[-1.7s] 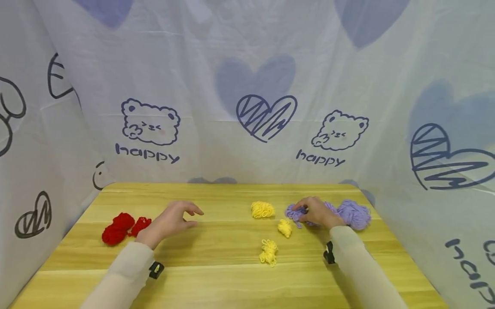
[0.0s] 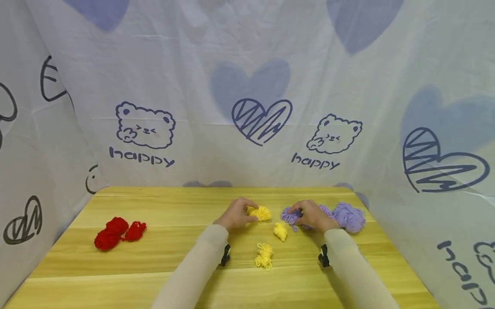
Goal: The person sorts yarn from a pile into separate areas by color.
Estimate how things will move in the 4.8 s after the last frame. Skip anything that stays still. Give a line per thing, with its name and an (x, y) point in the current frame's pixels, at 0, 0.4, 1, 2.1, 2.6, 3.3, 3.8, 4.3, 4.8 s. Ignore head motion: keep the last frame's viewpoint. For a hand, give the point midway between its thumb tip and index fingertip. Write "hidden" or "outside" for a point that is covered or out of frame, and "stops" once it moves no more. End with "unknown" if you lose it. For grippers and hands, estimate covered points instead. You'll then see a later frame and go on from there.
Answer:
large yellow yarn bundle: (260, 214) (261, 217) (249, 215) (218, 203) (208, 205) (204, 206) (201, 208) stops
left hand: (256, 211) (253, 213) (242, 209) (212, 197) (201, 200) (197, 204) (194, 206) (200, 198) (236, 219)

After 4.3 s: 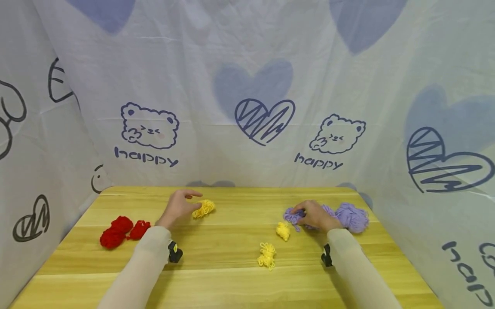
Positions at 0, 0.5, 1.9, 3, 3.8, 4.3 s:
loose loopy yellow yarn bundle: (267, 255) (267, 255) (267, 254) (261, 249) (238, 226) (230, 216)
left hand: (203, 197) (239, 218) (271, 252) (262, 247) (240, 223) (232, 213)

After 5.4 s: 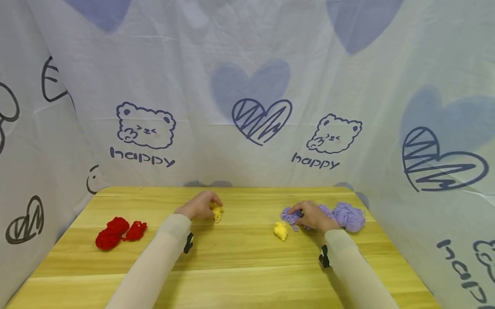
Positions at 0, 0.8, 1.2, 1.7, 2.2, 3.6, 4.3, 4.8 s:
left hand: (218, 208) (217, 207) (217, 204) (229, 201) (245, 206) (277, 223) (279, 231) (278, 234)

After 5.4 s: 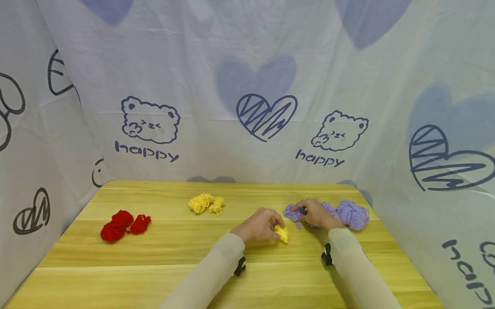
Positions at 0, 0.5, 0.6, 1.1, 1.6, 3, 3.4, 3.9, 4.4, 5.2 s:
small yellow yarn bundle: (282, 233) (276, 228) (275, 227) (265, 220) (255, 215) (233, 208) (231, 207) stops
left hand: (279, 230) (273, 224) (272, 223) (263, 217) (253, 212) (233, 204) (231, 203) (228, 201) (228, 198) (216, 193)

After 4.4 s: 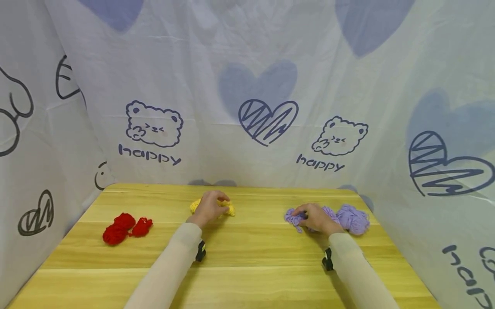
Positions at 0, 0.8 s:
left hand: (229, 202) (217, 196)

